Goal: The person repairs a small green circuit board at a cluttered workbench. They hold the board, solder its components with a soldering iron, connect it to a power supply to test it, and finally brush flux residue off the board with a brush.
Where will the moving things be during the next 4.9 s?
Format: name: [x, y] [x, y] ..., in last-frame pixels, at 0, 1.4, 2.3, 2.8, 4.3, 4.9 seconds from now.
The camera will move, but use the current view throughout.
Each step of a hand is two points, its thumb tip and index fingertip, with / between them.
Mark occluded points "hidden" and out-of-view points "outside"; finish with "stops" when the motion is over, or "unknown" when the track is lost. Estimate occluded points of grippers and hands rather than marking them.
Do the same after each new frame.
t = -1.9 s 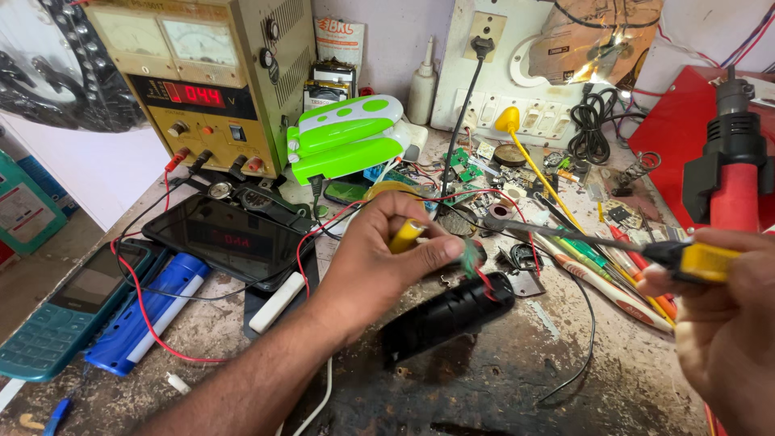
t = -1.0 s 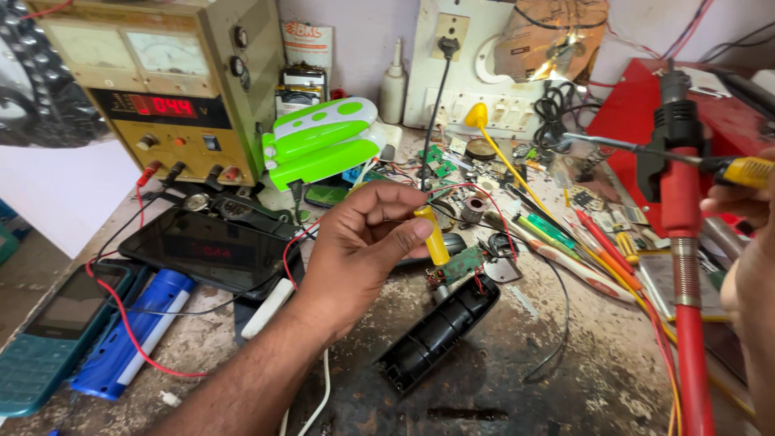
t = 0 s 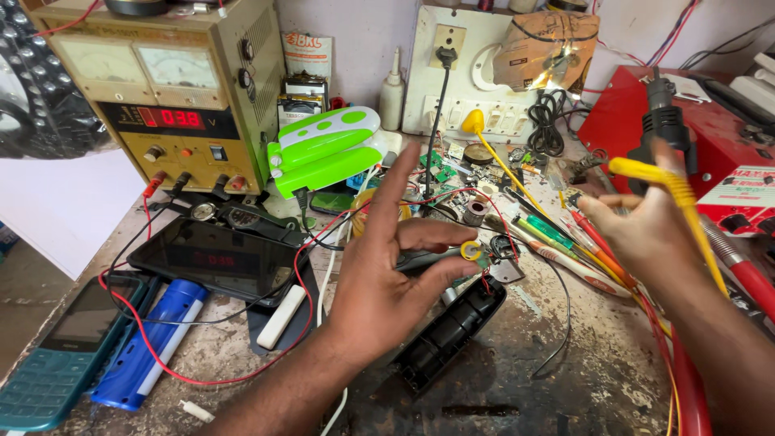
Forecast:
yellow cylindrical battery: [471, 251] [451, 253] [441, 240] [501, 265] hidden hidden
small green circuit board: [482, 260] [482, 260] [482, 260] [482, 260] [443, 298] [457, 338]
black plastic casing half: [451, 334] [451, 334] [451, 334] [451, 334] [527, 302] [540, 335]
left hand: [473, 269]/[405, 148] [434, 241]/[425, 198] [455, 283]/[434, 210] [481, 326]/[455, 222] [442, 354]/[442, 261] [450, 402]/[441, 333]
right hand: [585, 207]/[653, 154] [494, 289]/[487, 254] [522, 268]/[525, 218] [491, 293]/[485, 251] [522, 339]/[505, 276] [546, 383]/[515, 301]

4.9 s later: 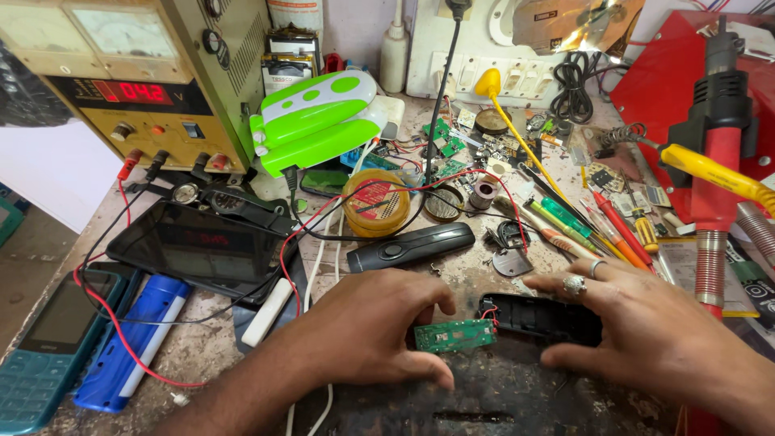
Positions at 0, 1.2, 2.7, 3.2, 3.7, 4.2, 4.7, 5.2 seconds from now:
small green circuit board: [454, 335] [456, 331] [444, 306] [453, 288] [457, 264] [474, 245] [470, 243] [472, 253]
black plastic casing half: [545, 320] [545, 319] [544, 361] [548, 361] [530, 353] [529, 349] [510, 349] [486, 369]
small thin metal tool: hidden hidden [529, 289] [478, 268] [471, 251] [476, 243] [490, 222] [492, 220]
left hand: [447, 385]/[441, 314] [433, 354]/[441, 316] [426, 326]/[442, 287] [436, 302]/[448, 234] [434, 268]/[453, 190] [481, 298]/[441, 205] [493, 298]/[465, 197] [483, 303]/[468, 198]
right hand: [548, 362]/[522, 278] [529, 308]/[528, 293] [536, 316]/[509, 277] [504, 265]/[495, 256] [474, 271]/[470, 265] [492, 253]/[488, 247] [491, 254]/[490, 242] [488, 251]/[491, 234]

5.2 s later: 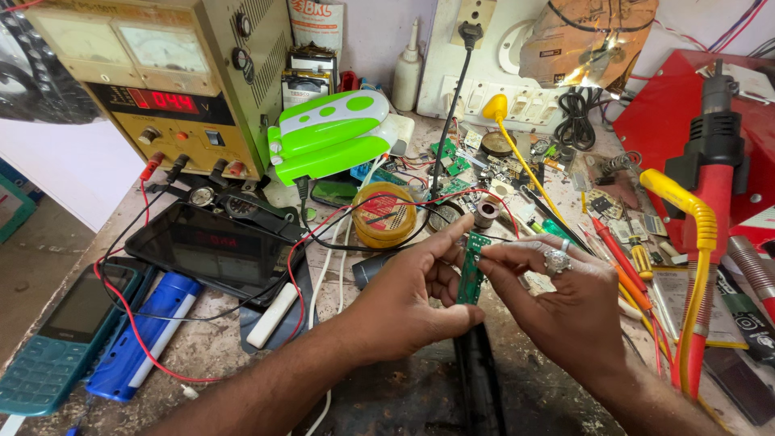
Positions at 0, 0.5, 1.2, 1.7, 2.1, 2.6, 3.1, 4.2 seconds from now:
small green circuit board: [472, 269] [473, 278] [476, 286] [475, 286] [474, 289] stops
left hand: [481, 319]/[471, 216] [465, 329]/[478, 233] [464, 343]/[487, 244] [461, 341]/[484, 242] [462, 343]/[488, 243] [461, 347]/[488, 247] stops
right hand: [489, 268]/[492, 251] [492, 275]/[493, 266] [494, 284]/[494, 267] [489, 288]/[492, 274] [484, 297]/[486, 286] [486, 296]/[488, 284] [495, 289]/[496, 280] [496, 285]/[495, 276]

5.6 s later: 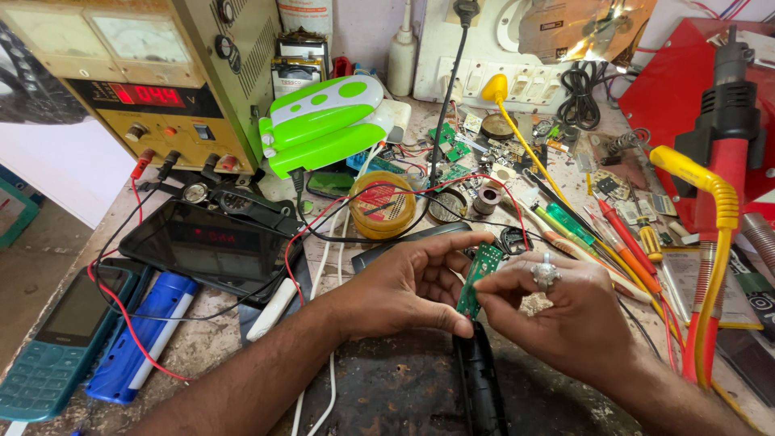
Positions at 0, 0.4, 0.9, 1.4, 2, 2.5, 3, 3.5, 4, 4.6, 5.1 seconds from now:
right hand: [486, 298]/[485, 286] [495, 278]/[494, 269] [497, 276]/[495, 267] [496, 272]/[497, 258] [492, 278]/[490, 265] [497, 271]/[498, 261] [494, 274]/[495, 264] [495, 272]/[497, 263] [497, 269]/[497, 260] [489, 279]/[488, 271] [490, 278]/[490, 268]

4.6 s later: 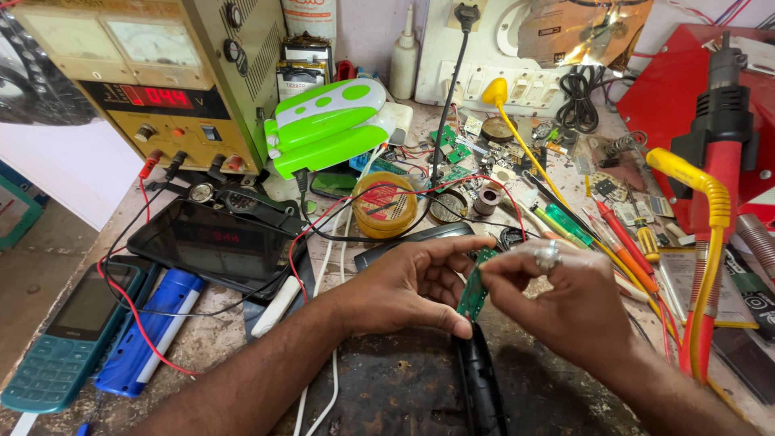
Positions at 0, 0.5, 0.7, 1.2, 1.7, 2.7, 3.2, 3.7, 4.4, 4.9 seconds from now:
small green circuit board: [476, 285] [474, 283] [476, 280] [476, 280] [477, 280] [480, 280] [476, 263] [477, 258] [481, 263] [480, 263]
small thin metal tool: hidden hidden hidden hidden hidden hidden [501, 225] [501, 250] [485, 250] hidden
left hand: [465, 336]/[493, 241] [462, 334]/[491, 239] [461, 331]/[491, 237] [463, 329]/[491, 234] [463, 328]/[491, 235] [466, 331]/[493, 236] [461, 308]/[475, 218] [470, 297]/[475, 240] [471, 296]/[481, 258] [472, 296]/[479, 261]
right hand: [489, 280]/[489, 271] [490, 279]/[490, 269] [492, 277]/[493, 266] [489, 279]/[489, 267] [487, 282]/[489, 277] [489, 298]/[489, 290] [540, 242]/[526, 230] [507, 266]/[505, 245] [495, 261]/[495, 250] [489, 265]/[491, 257]

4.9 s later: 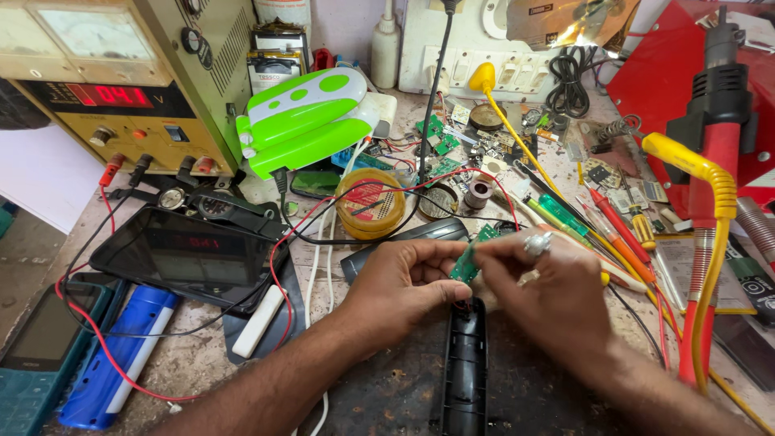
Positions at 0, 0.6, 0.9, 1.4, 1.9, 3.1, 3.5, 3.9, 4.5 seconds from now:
right hand: [481, 259]/[483, 250] [489, 250]/[488, 245] [484, 254]/[484, 243] [479, 260]/[479, 250] [476, 266]/[478, 257] [480, 258]/[479, 250] [475, 265]/[477, 255] [468, 275]/[468, 265] [481, 254]/[480, 245]

